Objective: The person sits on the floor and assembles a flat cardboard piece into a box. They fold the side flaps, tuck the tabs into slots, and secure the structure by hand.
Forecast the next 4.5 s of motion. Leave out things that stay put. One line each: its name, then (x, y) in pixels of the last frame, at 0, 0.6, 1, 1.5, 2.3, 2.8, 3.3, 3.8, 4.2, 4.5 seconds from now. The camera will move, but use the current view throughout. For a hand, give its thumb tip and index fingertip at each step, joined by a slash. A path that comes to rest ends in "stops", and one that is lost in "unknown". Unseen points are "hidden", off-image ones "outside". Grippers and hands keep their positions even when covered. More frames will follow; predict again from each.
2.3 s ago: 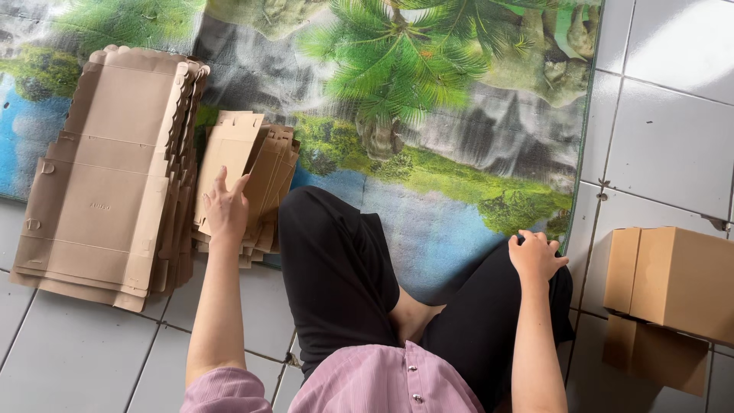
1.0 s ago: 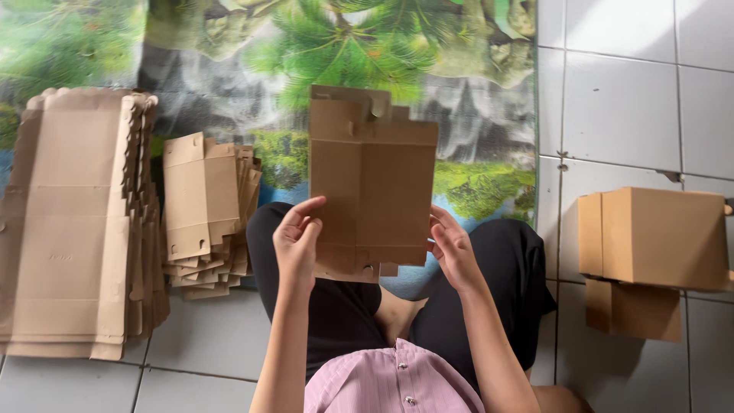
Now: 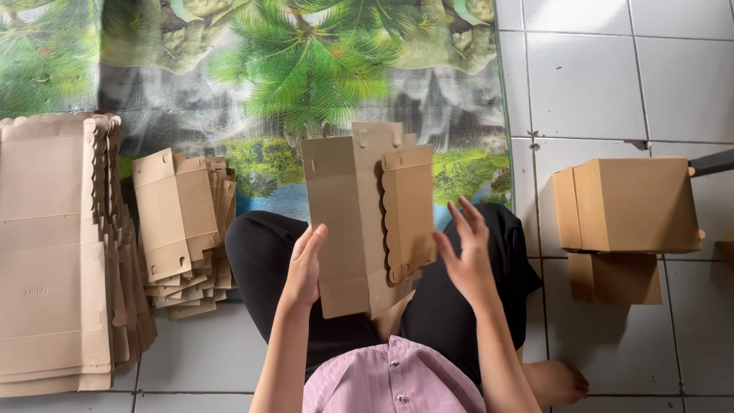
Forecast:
small brown cardboard box blank: (367, 218) (378, 227) (375, 237) (389, 231) (444, 143) (385, 191) (383, 190) (383, 186) (380, 174) (380, 175)
left hand: (323, 226)/(329, 214) (343, 239)/(360, 227) (356, 242)/(375, 233) (366, 249)/(382, 234) (274, 218)/(263, 201) (333, 237)/(342, 226) (379, 263)/(384, 238) (390, 257)/(391, 232) (380, 248)/(388, 219) (384, 250)/(391, 222)
right hand: (437, 232)/(449, 202) (408, 248)/(437, 202) (406, 247)/(415, 207) (401, 247)/(409, 208) (528, 197)/(536, 185) (407, 243)/(383, 237) (394, 215)/(385, 193) (401, 243)/(387, 222) (403, 241)/(390, 213) (402, 229)/(390, 210)

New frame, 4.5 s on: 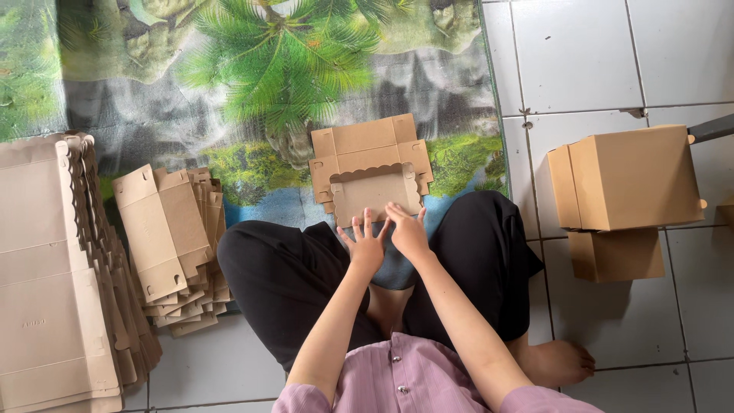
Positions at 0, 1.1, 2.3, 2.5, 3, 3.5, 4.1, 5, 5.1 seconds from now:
left hand: (382, 248)/(387, 219) (378, 249)/(387, 219) (380, 249)/(387, 219) (379, 250)/(386, 219) (371, 246)/(376, 221) (371, 250)/(376, 224) (370, 250)/(375, 224) (349, 238)/(334, 219) (350, 241)/(336, 220)
right hand: (399, 225)/(385, 206) (397, 220)/(395, 183) (394, 219)/(396, 182) (398, 227)/(396, 194) (403, 245)/(398, 215) (399, 245)/(398, 218) stops

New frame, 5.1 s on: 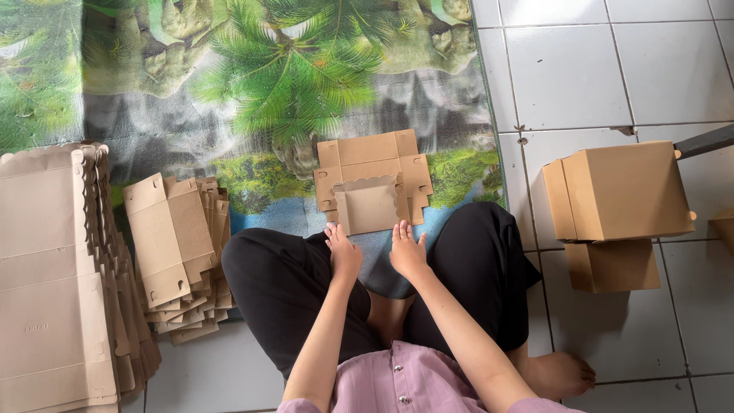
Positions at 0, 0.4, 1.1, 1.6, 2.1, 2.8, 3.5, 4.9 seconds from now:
left hand: (351, 248)/(338, 227) (360, 251)/(356, 225) (359, 258)/(360, 234) (364, 264)/(362, 241) (357, 258)/(360, 233) (355, 257)/(361, 235) (360, 257)/(362, 236) (350, 247)/(346, 225)
right hand: (395, 252)/(397, 226) (395, 251)/(398, 226) (395, 257)/(394, 232) (364, 240)/(344, 224) (360, 226)/(339, 207) (354, 226)/(340, 197) (376, 248)/(356, 217) (416, 222)/(419, 203)

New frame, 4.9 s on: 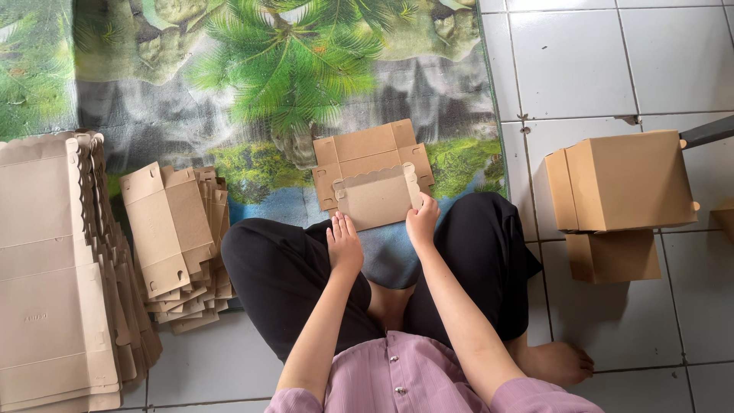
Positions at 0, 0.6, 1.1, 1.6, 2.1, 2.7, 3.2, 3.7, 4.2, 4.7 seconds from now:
small brown cardboard box blank: (372, 173) (380, 190) stops
left hand: (351, 238)/(346, 216) (359, 246)/(356, 221) (364, 247)/(368, 230) (365, 246)/(368, 230) (366, 245)/(368, 230) (366, 251)/(369, 230) stops
right hand: (417, 213)/(420, 193) (417, 230)/(423, 208) (404, 217)/(402, 185) (404, 220)/(396, 197) (407, 230)/(403, 197) (393, 233)/(392, 198) (372, 235)/(368, 198) (360, 228)/(340, 200) (372, 233)/(366, 199) (409, 228)/(403, 201)

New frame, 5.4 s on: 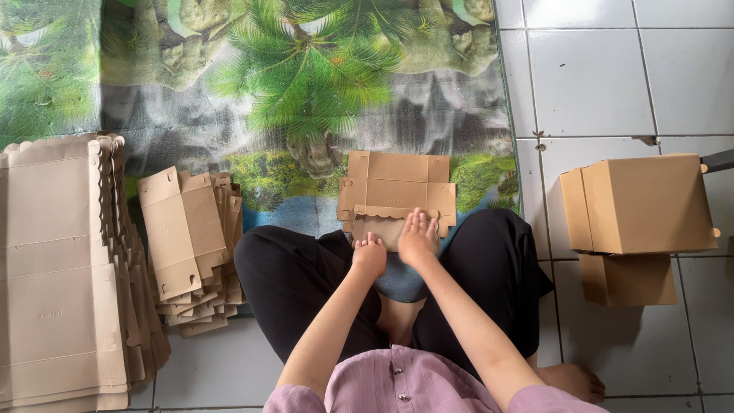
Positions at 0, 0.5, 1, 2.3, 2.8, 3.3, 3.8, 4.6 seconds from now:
left hand: (374, 260)/(378, 241) (376, 263)/(379, 239) (373, 266)/(378, 239) (374, 262)/(378, 239) (374, 262)/(379, 239) (371, 275)/(381, 241) (370, 259)/(363, 229) (376, 272)/(380, 246)
right hand: (415, 248)/(412, 216) (381, 241)/(375, 206) (409, 244)/(390, 230) (416, 237)/(412, 207) (420, 248)/(416, 221) (421, 262)/(416, 242) (423, 269)/(416, 248) (404, 262)/(377, 236)

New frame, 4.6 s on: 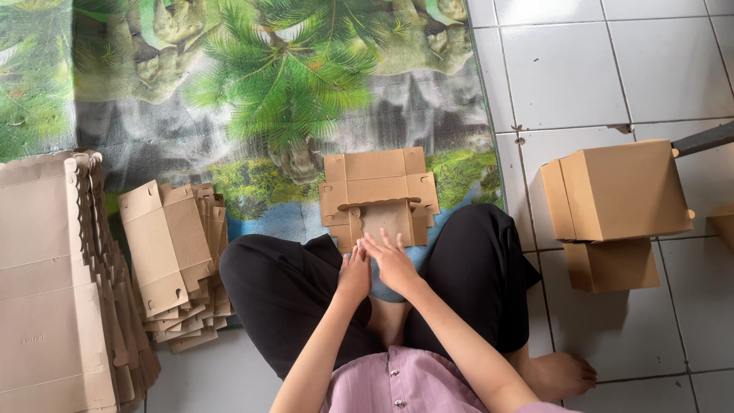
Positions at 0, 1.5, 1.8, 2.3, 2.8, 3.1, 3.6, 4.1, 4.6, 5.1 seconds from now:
small brown cardboard box blank: (378, 197) (379, 197) (378, 197) (377, 197) (377, 218) (389, 175) (375, 181) (375, 180) (375, 176) (365, 171)
left hand: (365, 275)/(368, 249) (362, 278)/(368, 254) (363, 279)/(366, 253) (366, 278)/(367, 255) (366, 267)/(375, 261) (368, 266)/(374, 266) (356, 255)/(360, 236) (338, 239)/(318, 223) (359, 250)/(354, 224) (366, 264)/(369, 231)
right hand: (391, 264)/(363, 240) (382, 255)/(361, 246) (426, 229)/(421, 208) (401, 233)/(407, 232) (415, 217)/(425, 217) (435, 136)/(443, 115) (417, 229)/(434, 200) (414, 231)/(435, 213) (395, 239)/(391, 219) (401, 239)/(388, 209)

